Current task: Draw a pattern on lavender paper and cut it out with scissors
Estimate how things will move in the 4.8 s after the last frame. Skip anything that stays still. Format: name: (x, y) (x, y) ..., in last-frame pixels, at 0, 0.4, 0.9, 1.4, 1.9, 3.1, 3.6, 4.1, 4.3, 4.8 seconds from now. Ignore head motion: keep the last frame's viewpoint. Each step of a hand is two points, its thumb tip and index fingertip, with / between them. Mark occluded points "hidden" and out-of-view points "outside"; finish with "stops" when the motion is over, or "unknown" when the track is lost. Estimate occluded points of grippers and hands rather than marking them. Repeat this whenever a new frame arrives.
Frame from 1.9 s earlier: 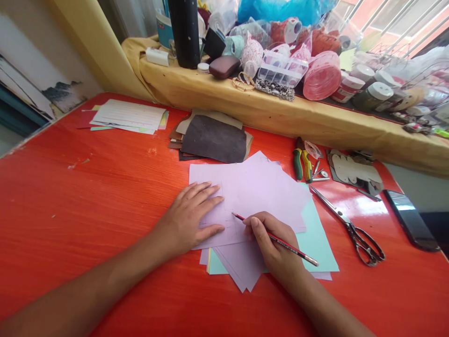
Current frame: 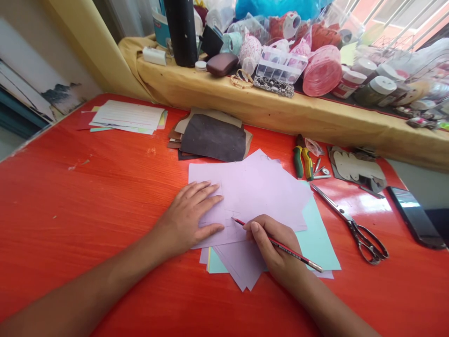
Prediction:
red and black pencil: (276, 244) (277, 245) (279, 241) (278, 240) (276, 239) (278, 239) (274, 238) (275, 238) (286, 241) (289, 244)
right hand: (252, 222)/(245, 236) (252, 222)/(245, 237) (255, 218)/(246, 230) (254, 217)/(246, 230) (252, 218)/(244, 229) (254, 217)/(246, 228) (251, 217)/(243, 228) (252, 216)/(244, 229) (261, 216)/(252, 229) (263, 219)/(253, 232)

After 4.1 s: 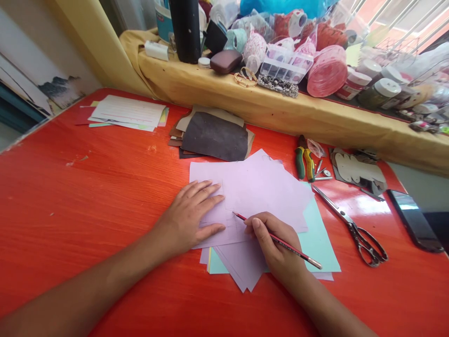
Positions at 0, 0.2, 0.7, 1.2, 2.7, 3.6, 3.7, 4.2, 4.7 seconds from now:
red and black pencil: (277, 240) (288, 243) (291, 246) (285, 244) stops
right hand: (254, 217)/(246, 230) (264, 217)/(254, 230) (265, 220)/(255, 234) (258, 221)/(250, 234) stops

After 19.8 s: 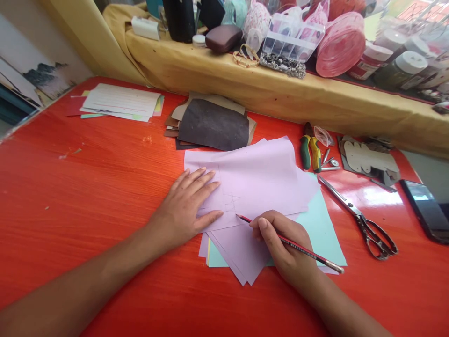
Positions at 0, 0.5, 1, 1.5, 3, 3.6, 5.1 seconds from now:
red and black pencil: (289, 243) (289, 244) (289, 245) (287, 243) (296, 214) (293, 162) (293, 162)
lavender paper sheet with pencil sketch: (244, 183) (244, 183) (244, 183) (244, 183) (241, 212) (242, 206) (242, 206)
left hand: (221, 210)/(218, 184) (222, 210)/(220, 185) (222, 210)/(219, 185) (222, 210)/(220, 185) (219, 211)/(220, 198) (214, 205)/(217, 196) (370, 199)/(367, 187)
right hand: (259, 219)/(251, 234) (259, 220)/(251, 235) (259, 221)/(252, 237) (257, 219)/(250, 234) (275, 198)/(268, 198) (296, 161)/(297, 150) (410, 239)/(405, 233)

